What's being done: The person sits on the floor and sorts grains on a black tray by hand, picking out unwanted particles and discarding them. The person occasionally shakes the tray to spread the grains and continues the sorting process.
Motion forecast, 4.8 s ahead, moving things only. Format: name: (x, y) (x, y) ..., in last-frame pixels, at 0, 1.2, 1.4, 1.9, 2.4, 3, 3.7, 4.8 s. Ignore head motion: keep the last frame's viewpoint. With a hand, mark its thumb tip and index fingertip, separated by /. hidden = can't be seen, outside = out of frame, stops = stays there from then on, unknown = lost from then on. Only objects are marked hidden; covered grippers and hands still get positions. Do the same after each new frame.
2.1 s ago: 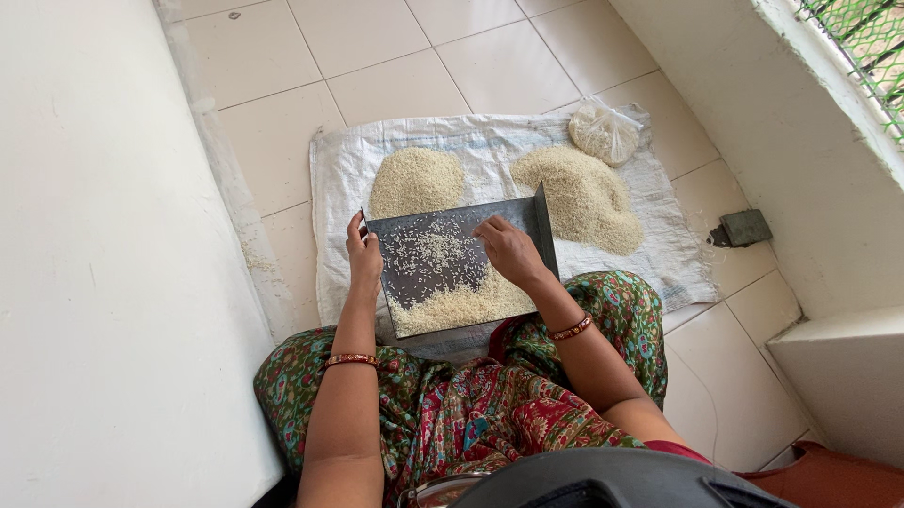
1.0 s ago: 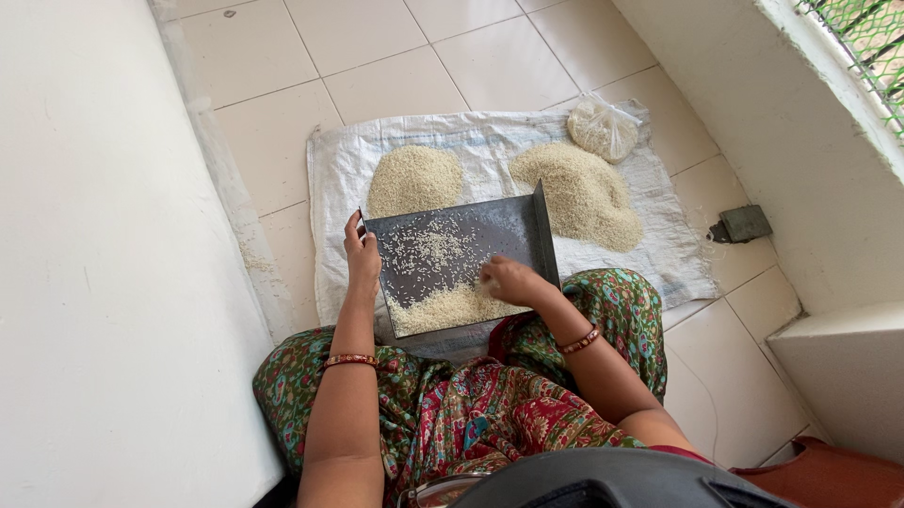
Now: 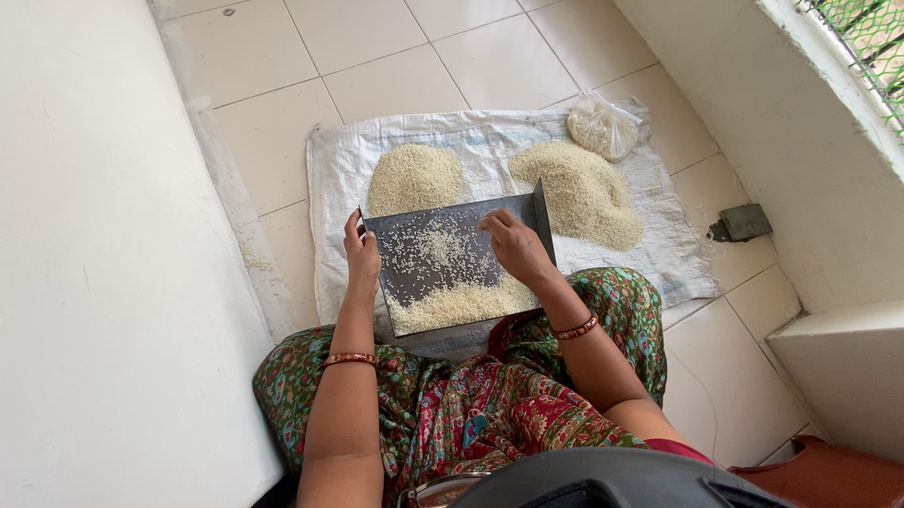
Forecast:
right hand: (491, 233)/(481, 227) (488, 244)/(491, 239) (473, 252)/(475, 249) (477, 251)/(481, 246) (468, 249)/(454, 252) (455, 237)/(443, 233) (480, 222)/(479, 215) (482, 240)/(483, 230)

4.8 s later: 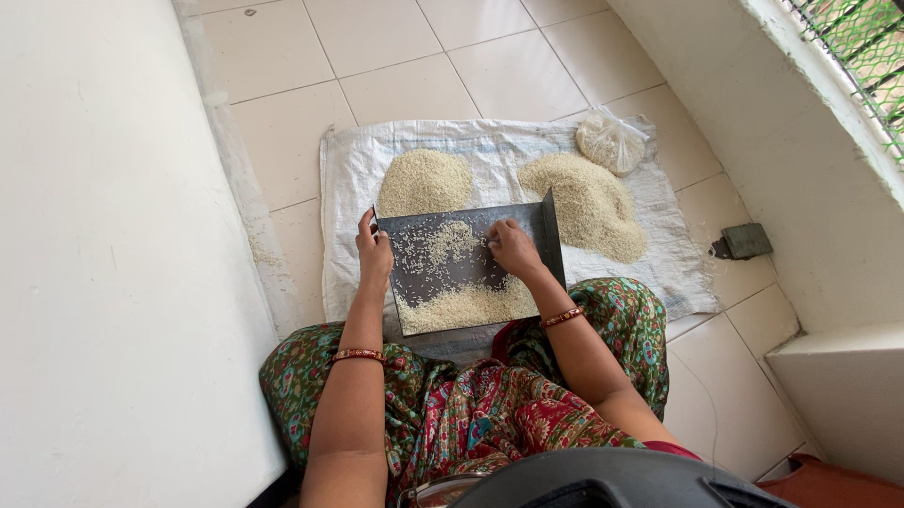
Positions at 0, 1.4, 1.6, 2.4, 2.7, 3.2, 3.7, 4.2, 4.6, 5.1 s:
right hand: (492, 245)/(493, 236) (491, 248)/(486, 246) (483, 252)/(485, 250) (480, 253)/(485, 254) (491, 244)/(494, 242) (498, 228)/(491, 214) (471, 227)/(470, 212) (467, 272)/(477, 213) (404, 270)/(414, 216) (396, 199)/(408, 211)

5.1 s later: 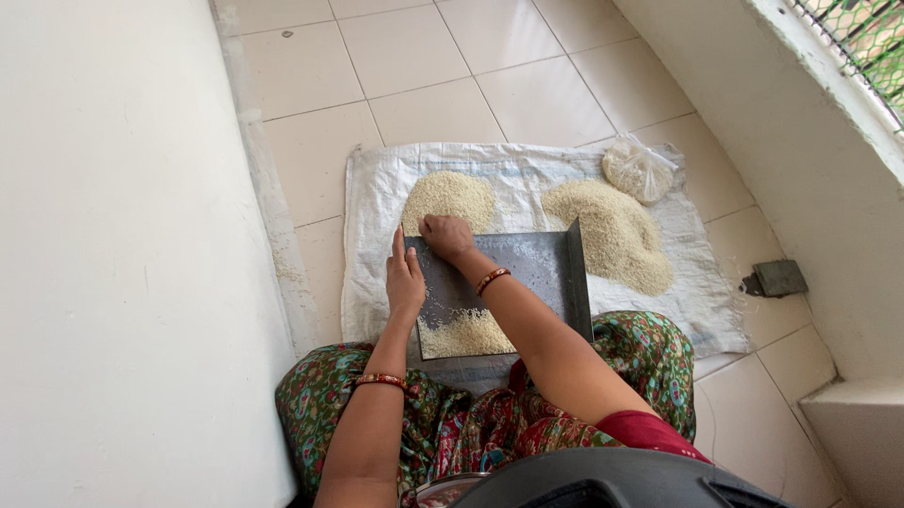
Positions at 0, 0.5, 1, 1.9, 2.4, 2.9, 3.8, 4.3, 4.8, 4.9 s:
black metal tray: (496, 294) (489, 292) (489, 277) (492, 271) (494, 259) (505, 258) (535, 269) (507, 275) (490, 280) (526, 279)
left hand: (412, 247)/(398, 225) (413, 251)/(390, 229) (419, 277)/(411, 276) (388, 278)/(383, 265) (403, 273)/(389, 266) (421, 265)/(411, 255) (453, 274)/(429, 259) (426, 268)/(413, 256) (402, 274)/(377, 269) (458, 274)/(417, 256)
right hand: (419, 218)/(430, 230) (497, 198)/(493, 193) (562, 274)/(565, 270) (590, 296)/(590, 249) (580, 281)/(586, 243) (593, 258)/(596, 233) (620, 275)/(626, 241) (599, 283)/(602, 253) (591, 280)/(589, 258) (621, 267)/(610, 255)

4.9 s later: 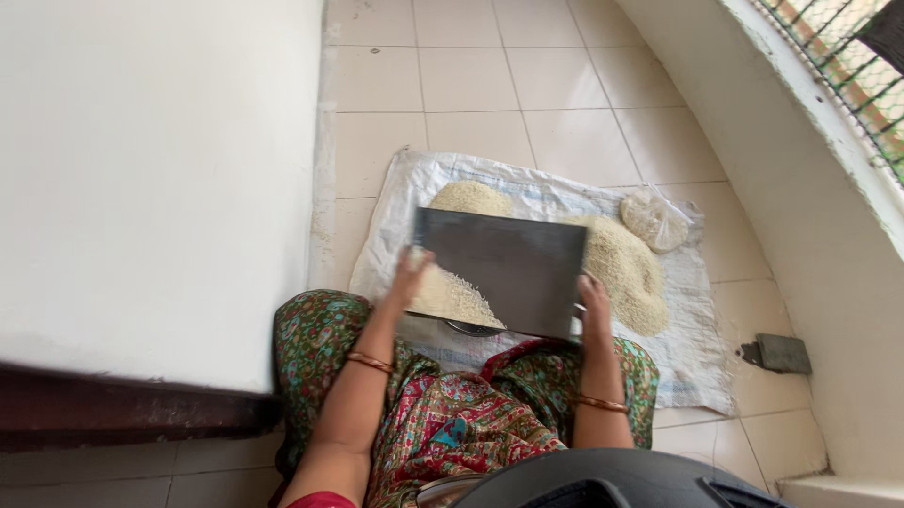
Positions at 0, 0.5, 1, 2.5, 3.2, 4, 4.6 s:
black metal tray: (497, 274) (480, 271) (460, 268) (480, 275) (481, 282) (473, 281) (473, 280)
left hand: (435, 253)/(410, 237) (412, 245)/(395, 239) (384, 246)/(369, 243) (415, 261)/(399, 247) (405, 227)/(388, 216) (402, 237)/(394, 216) (402, 238)/(395, 217)
right hand: (585, 279)/(583, 272) (553, 285)/(562, 274) (534, 279)/(541, 271) (554, 280)/(575, 265) (443, 282)/(441, 267) (424, 266)/(421, 268) (436, 246)/(429, 240)

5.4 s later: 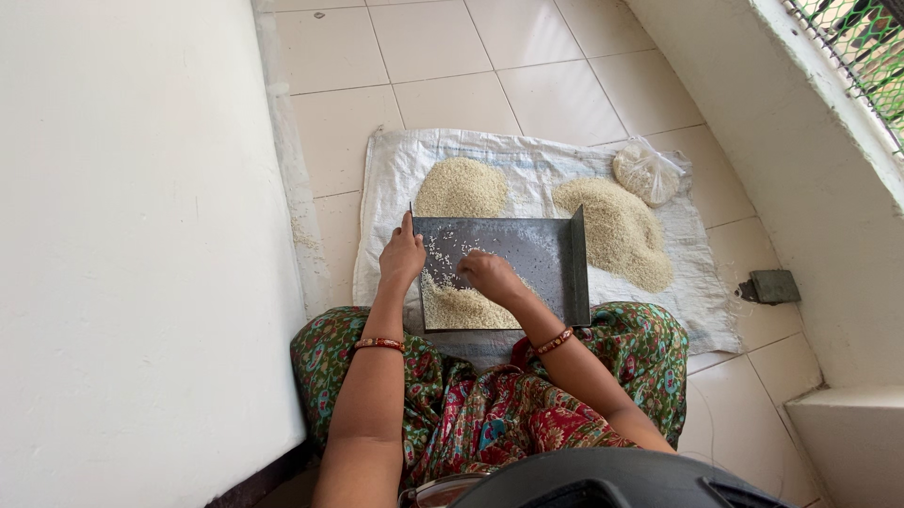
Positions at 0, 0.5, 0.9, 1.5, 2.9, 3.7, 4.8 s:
right hand: (461, 268)/(459, 272) (475, 234)/(461, 233) (449, 237)/(453, 237) (455, 227)/(459, 233) (472, 272)/(461, 259) (472, 232)/(464, 226) (473, 253)/(481, 257)

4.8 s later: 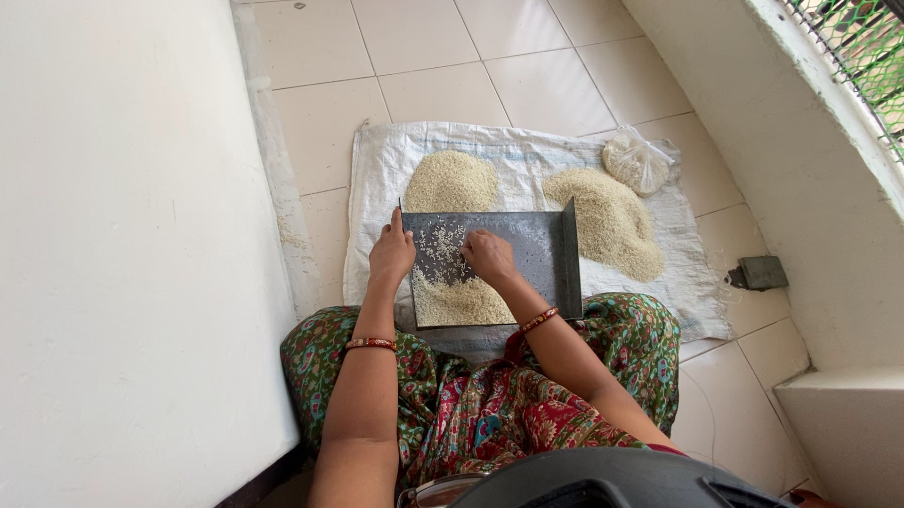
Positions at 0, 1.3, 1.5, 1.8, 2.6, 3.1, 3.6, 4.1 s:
right hand: (463, 246)/(472, 250) (459, 242)/(462, 244) (451, 248)/(456, 248) (457, 245)/(464, 249) (525, 240)/(517, 237) (480, 286)/(478, 288) (481, 236)/(471, 232) (499, 246)/(489, 243)

